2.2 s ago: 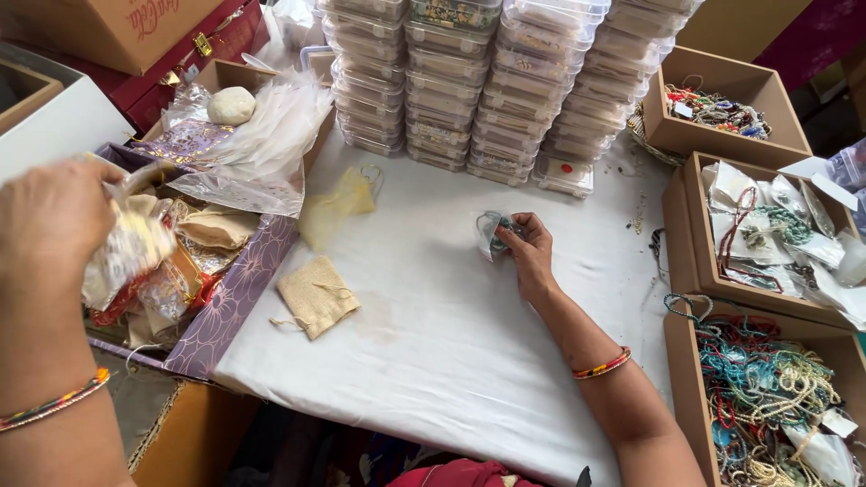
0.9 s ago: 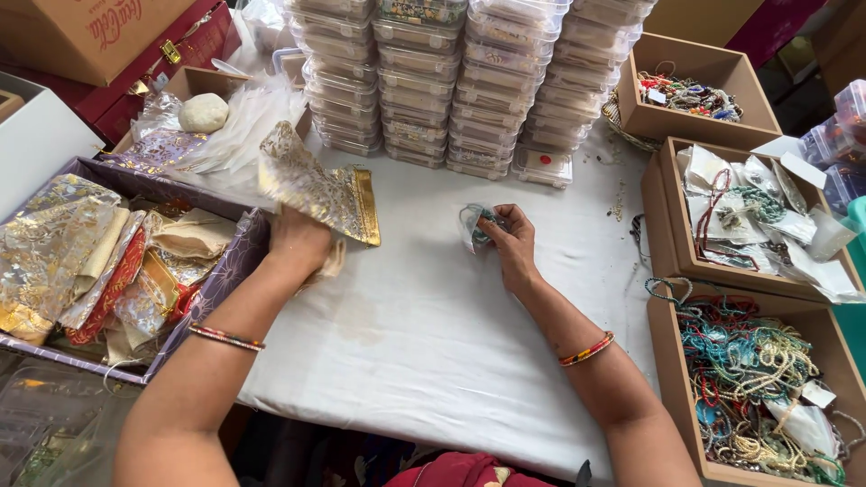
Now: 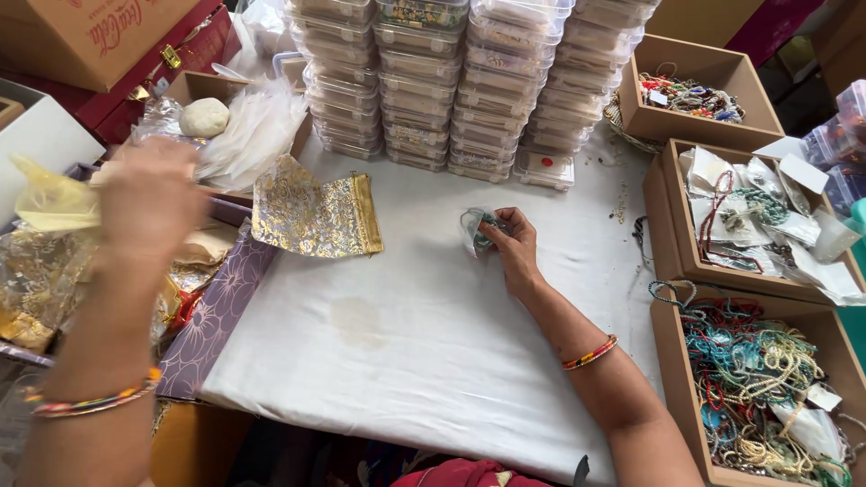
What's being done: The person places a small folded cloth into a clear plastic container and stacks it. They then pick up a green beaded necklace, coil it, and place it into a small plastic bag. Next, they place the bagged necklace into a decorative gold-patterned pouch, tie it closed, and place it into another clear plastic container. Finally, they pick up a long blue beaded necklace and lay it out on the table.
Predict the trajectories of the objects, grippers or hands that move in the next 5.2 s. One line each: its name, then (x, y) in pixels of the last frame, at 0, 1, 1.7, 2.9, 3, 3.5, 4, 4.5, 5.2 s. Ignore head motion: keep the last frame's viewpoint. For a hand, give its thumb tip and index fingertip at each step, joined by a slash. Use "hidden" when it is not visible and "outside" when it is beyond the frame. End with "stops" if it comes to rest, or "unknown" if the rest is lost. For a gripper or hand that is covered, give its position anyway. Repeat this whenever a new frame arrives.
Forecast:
gold-patterned sheer pouch: (317, 214) (426, 208) (428, 200) (451, 205) (457, 206) (463, 241) (458, 235) (467, 239) (448, 238)
yellow organza pouch: (57, 200) (105, 210) stops
beige cloth drawstring pouch: (108, 176) (149, 175) stops
green bead necklace in small plastic bag: (478, 229) (515, 205) (472, 232) hidden hidden hidden hidden hidden hidden
left hand: (204, 191)/(193, 167) (464, 234)/(465, 226) (458, 239)/(469, 216) (469, 260)/(477, 244) (476, 259)/(482, 251) (497, 299)/(502, 298) (488, 301)/(501, 297) (409, 184)/(405, 164) (436, 230)/(436, 226)
right hand: (483, 223)/(491, 219) (531, 200)/(529, 199) (484, 244)/(485, 234) (478, 260)/(477, 238) (476, 259)/(469, 240) (463, 242)/(456, 209) (462, 242)/(454, 209) (451, 242)/(443, 211) (467, 268)/(474, 256)

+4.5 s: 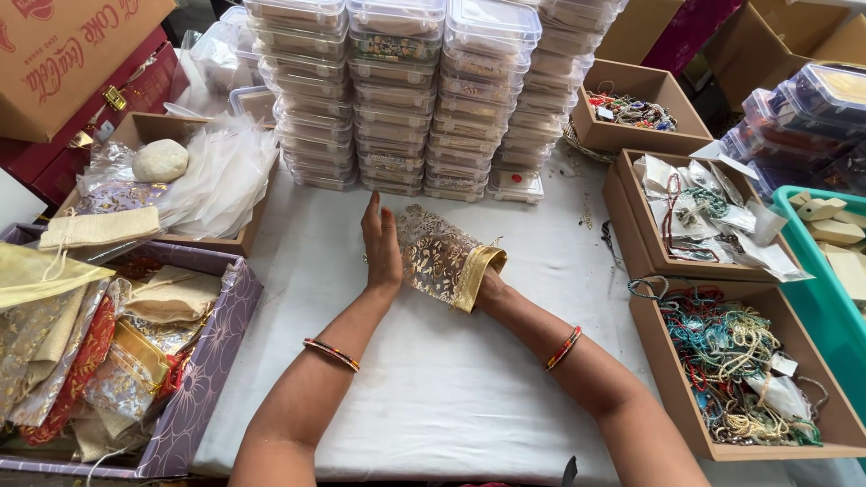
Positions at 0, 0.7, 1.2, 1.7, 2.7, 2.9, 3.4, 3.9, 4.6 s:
gold-patterned sheer pouch: (445, 260) (428, 261) (447, 242) (479, 238) (454, 222) (449, 224) (454, 231) (449, 232) (447, 231)
left hand: (387, 212)/(376, 191) (415, 254)/(413, 250) (440, 253)/(432, 216) (440, 270)/(434, 215) (412, 229)/(409, 228) (404, 224)/(409, 216) (411, 229)/(415, 223) (411, 229)/(420, 227) (412, 230)/(422, 228)
right hand: (429, 264)/(418, 234) (454, 290)/(459, 278) (487, 221)/(476, 216) (493, 188)/(487, 166) (492, 216)/(496, 187) (494, 209)/(496, 196) (512, 210)/(506, 207) (506, 206)/(514, 193) (495, 230)/(508, 196)

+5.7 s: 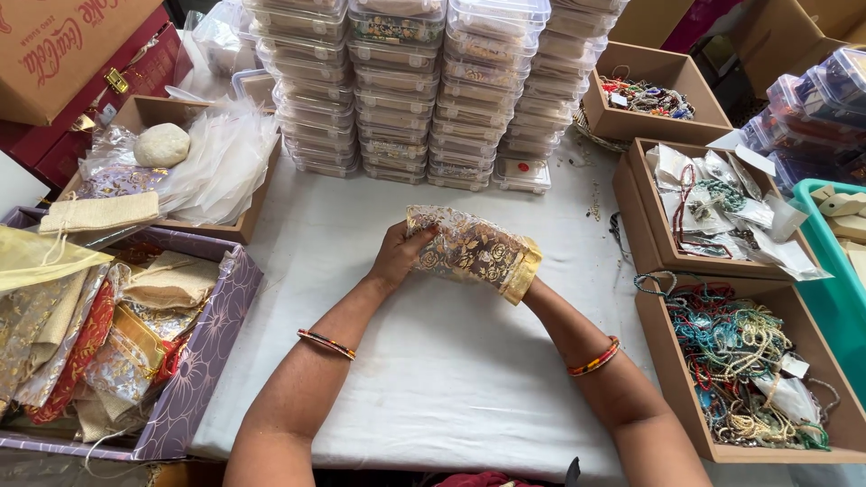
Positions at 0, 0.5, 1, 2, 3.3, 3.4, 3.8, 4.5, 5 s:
gold-patterned sheer pouch: (472, 252) (484, 250) (482, 256) (443, 230) (446, 237) (448, 245) (448, 253) (453, 255) (452, 245)
green bead necklace in small plastic bag: (436, 249) hidden hidden (421, 245) (417, 253) (416, 257) hidden hidden hidden
left hand: (434, 228)/(442, 228) (441, 223)/(452, 228) (446, 231)/(452, 229) (415, 245)/(422, 224) (411, 235)/(413, 229) (410, 236)/(413, 229) (394, 246)/(413, 240) (419, 276)/(436, 247) (439, 271)/(447, 236)
right hand: (474, 237)/(458, 228) (473, 241)/(459, 227) (479, 237)/(460, 226) (536, 195)/(486, 205) (490, 229)/(488, 217) (490, 230)/(488, 220) (503, 240)/(489, 241) (485, 240)/(482, 229) (472, 227)/(480, 193)

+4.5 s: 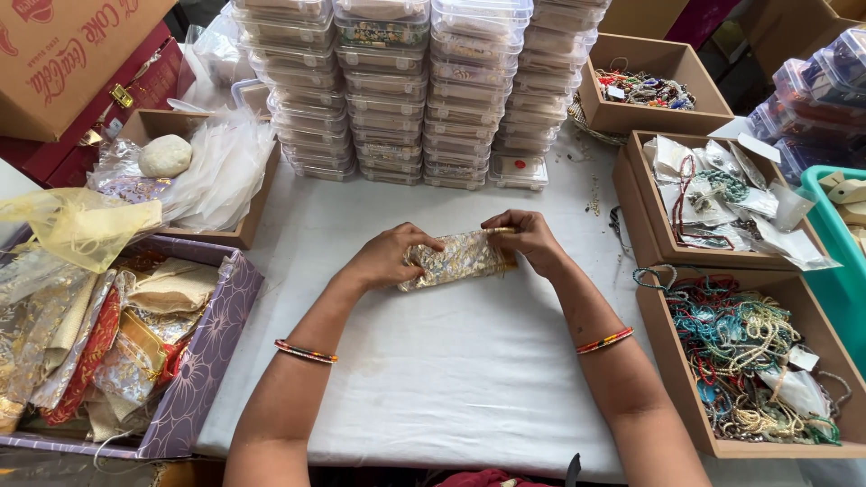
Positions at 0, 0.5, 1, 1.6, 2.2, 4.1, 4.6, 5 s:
gold-patterned sheer pouch: (457, 257) (455, 247) (449, 233) (452, 238) (449, 234) stops
left hand: (424, 278)/(440, 250) (443, 273)/(450, 238) (436, 242)/(435, 219) (442, 238)/(431, 209) (432, 234)/(442, 223) unknown
right hand: (490, 241)/(487, 230) (474, 228)/(481, 194) (446, 263)/(443, 253) (478, 230)/(474, 227) (477, 227)/(487, 224) (469, 211)/(457, 220) (465, 221)/(460, 221) (461, 222)/(457, 222)

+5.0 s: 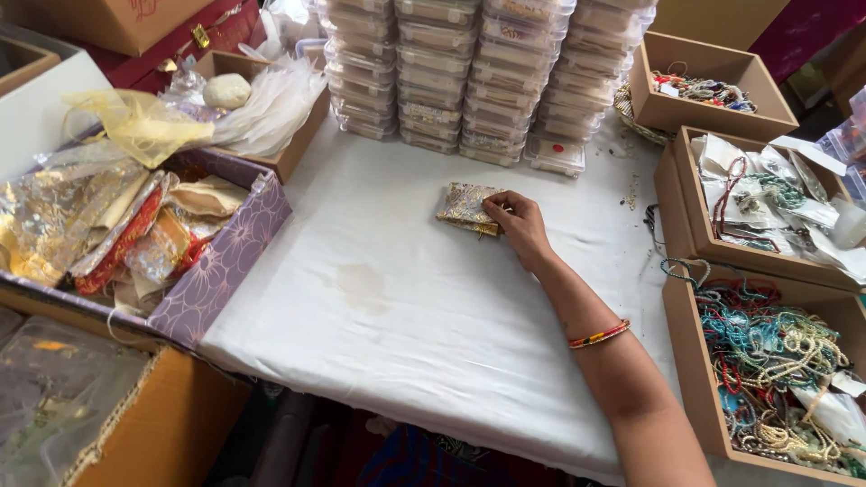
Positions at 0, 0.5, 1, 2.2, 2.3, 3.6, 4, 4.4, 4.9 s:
gold-patterned sheer pouch: (472, 208) (482, 204) (505, 196) (488, 186) (470, 196) (452, 225) (454, 225) stops
clear plastic container with red sticker: hidden (399, 202) (439, 205) (456, 218) (457, 223) (458, 219) (458, 219) (455, 226) (457, 228)
right hand: (488, 203)/(484, 204) (494, 201)/(493, 201) (511, 199)/(511, 195) (516, 192)/(513, 183) (495, 199)/(491, 191) (468, 228)/(466, 220) (470, 224)/(470, 223) (493, 207)/(485, 198) (470, 255)/(465, 231)

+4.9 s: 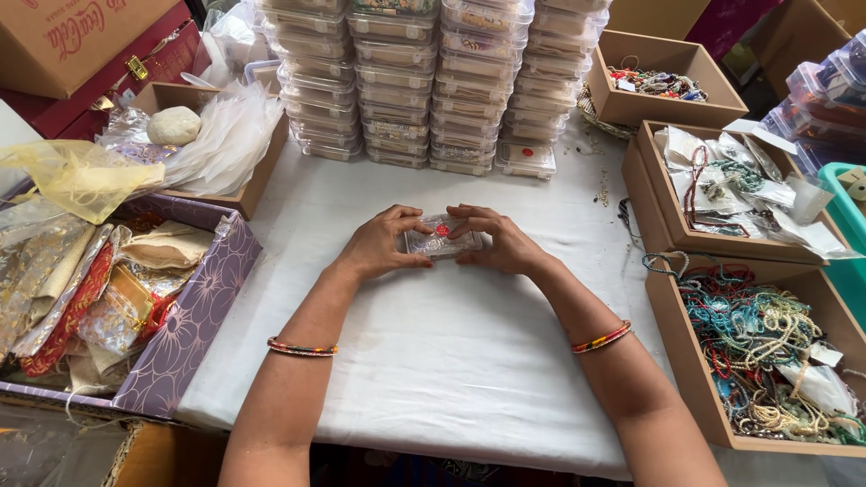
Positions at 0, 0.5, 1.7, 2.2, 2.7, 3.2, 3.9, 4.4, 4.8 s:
gold-patterned sheer pouch: (441, 241) (485, 228) hidden hidden hidden hidden hidden hidden hidden
clear plastic container with red sticker: (442, 237) (486, 225) hidden hidden hidden hidden hidden hidden hidden
long blue beaded necklace: (731, 327) (731, 327) (731, 327) (731, 327) (752, 298) (819, 204) (394, 264) (382, 264) (380, 267)
thin blue bead strand: hidden hidden hidden hidden hidden (717, 269) (572, 299) (580, 296) (548, 277)
dark red bead strand: hidden hidden hidden hidden hidden (750, 254) (562, 296) (565, 292) (557, 288)
left hand: (434, 270)/(429, 235) (434, 254)/(419, 196) (424, 251)/(417, 222) (417, 254)/(410, 223) (420, 255)/(412, 226) (425, 252)/(418, 222) (383, 218)/(374, 209) (356, 185)/(349, 190) (336, 175)/(323, 170)
right hand: (459, 263)/(451, 240) (504, 245)/(504, 205) (625, 158)/(635, 123) (773, 310)/(769, 272) (765, 283)/(759, 275) outside (503, 273)/(484, 235) (545, 249)/(553, 239) (555, 269)/(553, 262)

